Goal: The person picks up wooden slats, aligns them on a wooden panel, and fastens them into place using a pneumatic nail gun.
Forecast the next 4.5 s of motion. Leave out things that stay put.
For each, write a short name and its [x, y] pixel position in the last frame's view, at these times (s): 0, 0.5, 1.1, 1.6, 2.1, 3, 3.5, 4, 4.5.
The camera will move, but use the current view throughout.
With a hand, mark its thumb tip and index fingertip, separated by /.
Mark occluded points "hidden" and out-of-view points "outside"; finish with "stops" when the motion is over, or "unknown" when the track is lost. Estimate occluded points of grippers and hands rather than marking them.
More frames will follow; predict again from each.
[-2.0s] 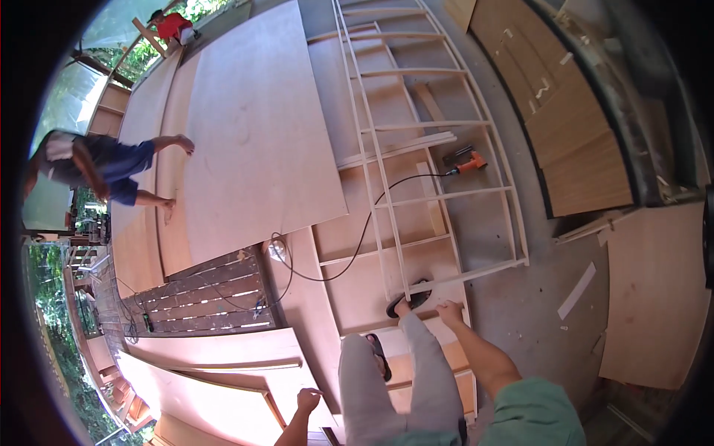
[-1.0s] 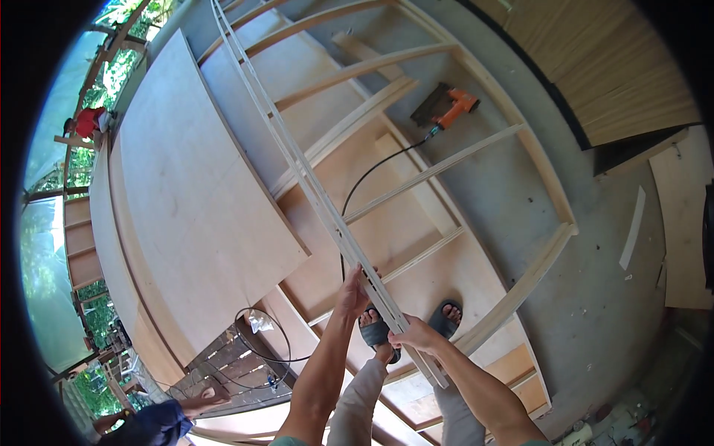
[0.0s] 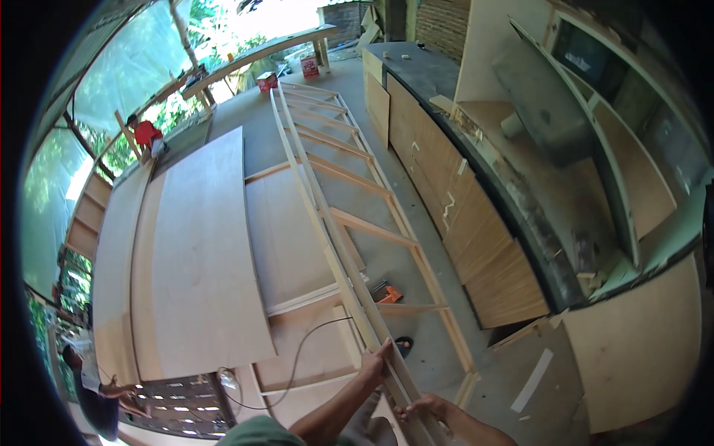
long ladder-like wooden frame: [351, 190] [392, 153] [438, 158] [459, 176] [463, 192] [455, 207] [432, 197] stops
left hand: [388, 343]/[388, 347] [459, 316]/[450, 318] [505, 291]/[491, 296] [511, 298]/[497, 299] [527, 296]/[514, 302] [477, 323]/[470, 333] [462, 400]/[459, 398] [440, 414]/[440, 411] [337, 390]/[341, 396]
right hand: [408, 413]/[395, 410] [495, 372]/[479, 369] [539, 352]/[514, 354] [536, 345]/[522, 345] [536, 344]/[548, 326] [539, 336]/[550, 317] [489, 335]/[491, 317] [469, 359]/[473, 354] [426, 318]/[428, 321]

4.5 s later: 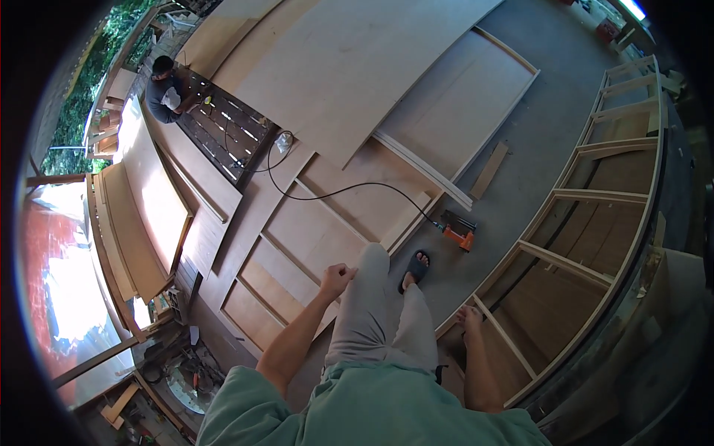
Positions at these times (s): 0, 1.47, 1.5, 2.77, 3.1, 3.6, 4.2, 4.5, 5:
orange pneumatic nail gun: [457, 232] [457, 232] [457, 232] [459, 246] stops
bundle of plywood slats: [425, 168] [425, 168] [425, 168] [425, 168] [425, 168] [425, 168] [425, 168] [422, 163] [435, 153]
left hand: [355, 271]/[351, 275] [377, 236]/[380, 234] [384, 229]/[388, 225] [394, 183]/[393, 182] [423, 201]/[425, 188] [430, 207]/[431, 195] [427, 196]/[427, 183] [421, 170]/[429, 165] [434, 157]/[447, 156]
right hand: [464, 304]/[462, 307] [410, 235]/[411, 241] [414, 236]/[413, 240] [457, 247]/[456, 249] [451, 254]/[451, 260] [451, 251]/[453, 253] [450, 253]/[452, 255] [447, 242]/[448, 242] [446, 240]/[447, 240]

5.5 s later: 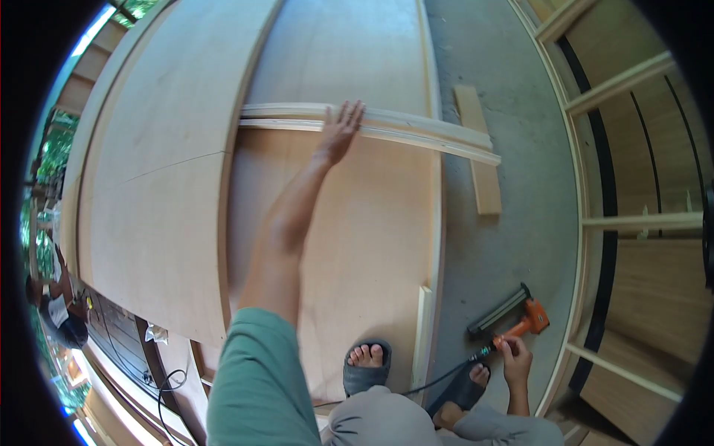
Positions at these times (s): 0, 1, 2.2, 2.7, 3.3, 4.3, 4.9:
orange pneumatic nail gun: [517, 318] [517, 318] [517, 318] [517, 318] [517, 318] [527, 314] [481, 300]
short plywood spacer board: [422, 340] [422, 340] [422, 340] [423, 357] [423, 354] stops
single plywood slat: [363, 133] [322, 263] [317, 271] [325, 279] [329, 279] [330, 283] [329, 285]
left hand: [349, 127]/[360, 106] [281, 273]/[285, 249] [287, 286]/[293, 263] [405, 288]/[410, 276] [415, 286]/[416, 278] [416, 288]/[426, 276] [405, 294]/[428, 285]
right hand: [505, 341]/[504, 340] [491, 323]/[493, 321] [442, 322]/[444, 317] [421, 333]/[441, 328] [415, 334]/[427, 335] [528, 315]/[525, 315] [483, 311]/[470, 306]

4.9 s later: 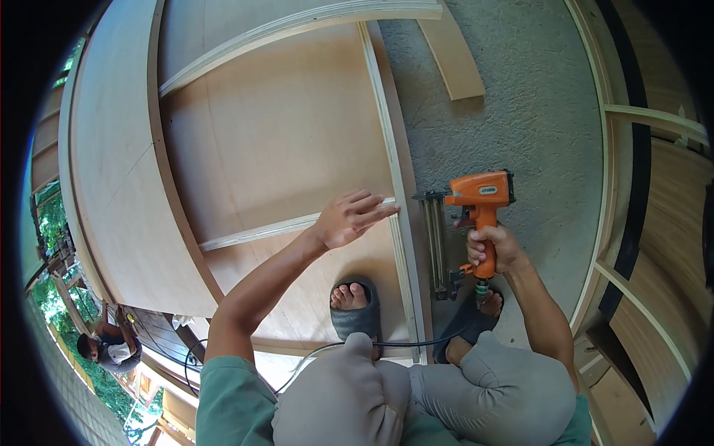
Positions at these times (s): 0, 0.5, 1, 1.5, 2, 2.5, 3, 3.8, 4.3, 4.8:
orange pneumatic nail gun: [473, 216] [467, 211] [467, 217] [467, 220] [486, 221] [517, 283] [545, 320] [551, 171] [535, 97] [532, 54]
short plywood spacer board: [405, 287] [405, 287] [405, 287] [405, 287] [405, 287] [405, 279] [412, 265] [288, 143] [342, 80] [355, 96]
left hand: [373, 219]/[397, 206] [373, 219]/[396, 206] [381, 217]/[382, 211] [382, 213]/[378, 211] [379, 222]/[381, 211] [417, 265]/[416, 260] [421, 268]/[430, 246] [282, 197]/[267, 202] [357, 126]/[340, 134] [380, 156]/[342, 147]
right hand: [476, 233]/[460, 225] [473, 231]/[457, 222] [473, 235]/[457, 226] [469, 235]/[454, 226] [487, 232]/[490, 237] [525, 282]/[513, 261] [547, 324]/[546, 298] [564, 176]/[553, 156] [540, 106]/[525, 90] [536, 63]/[514, 46]

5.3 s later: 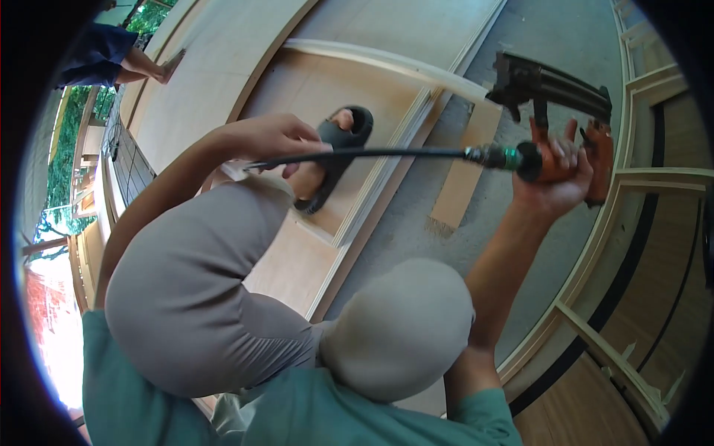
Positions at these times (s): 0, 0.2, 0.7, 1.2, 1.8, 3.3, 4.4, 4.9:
orange pneumatic nail gun: [563, 132] [563, 169] [586, 219] [592, 260] [554, 224] [552, 195] [495, 138] [476, 130]
bundle of plywood slats: [396, 62] [396, 62] [396, 65] [426, 24] [423, 20] stops
single plywood slat: hidden hidden hidden [424, 22] [358, 68] [349, 59] [357, 49] [357, 50]
left hand: [325, 148]/[308, 166] [352, 107]/[347, 99] [402, 60]/[427, 51] [413, 20]/[428, 12] [341, 68]/[348, 59] [401, 87]/[416, 84] [414, 86]/[421, 79] [413, 87]/[419, 82]
right hand: [581, 154]/[574, 121] [582, 184]/[577, 150] [598, 229]/[593, 217] [604, 263]/[604, 249] [565, 231]/[565, 217] [562, 201]/[556, 190] [497, 145]/[484, 136] [477, 135]/[460, 134]

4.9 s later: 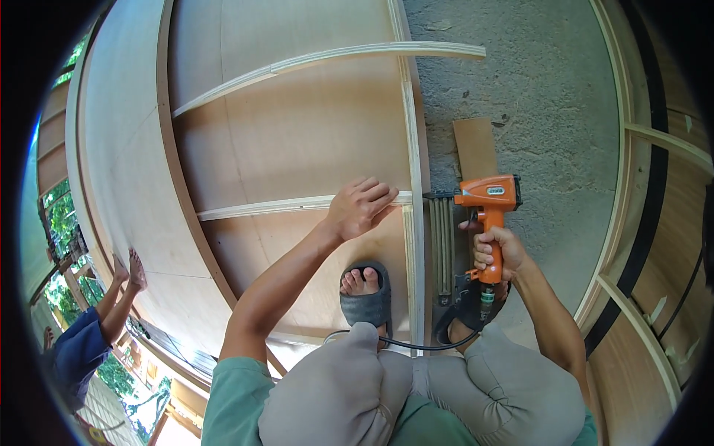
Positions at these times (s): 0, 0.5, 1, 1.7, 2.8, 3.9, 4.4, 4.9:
orange pneumatic nail gun: [480, 220] [483, 221] [482, 217] [492, 207] [493, 206] [475, 193] [482, 202] [482, 201]
single plywood slat: [305, 203] [307, 209] [306, 213] [292, 207] [285, 209] [282, 212] [304, 201] [304, 197]
left hand: [393, 206]/[394, 193] [393, 207]/[395, 195] [397, 206]/[395, 196] [405, 199]/[416, 181] [404, 199]/[421, 192] [383, 201]/[394, 185] stops
right hand: [485, 235]/[466, 228] [485, 238]/[466, 228] [487, 232]/[468, 221] [496, 215]/[500, 223] [496, 213]/[480, 207] [480, 211]/[461, 203] [486, 222]/[465, 214] [487, 221]/[467, 213]

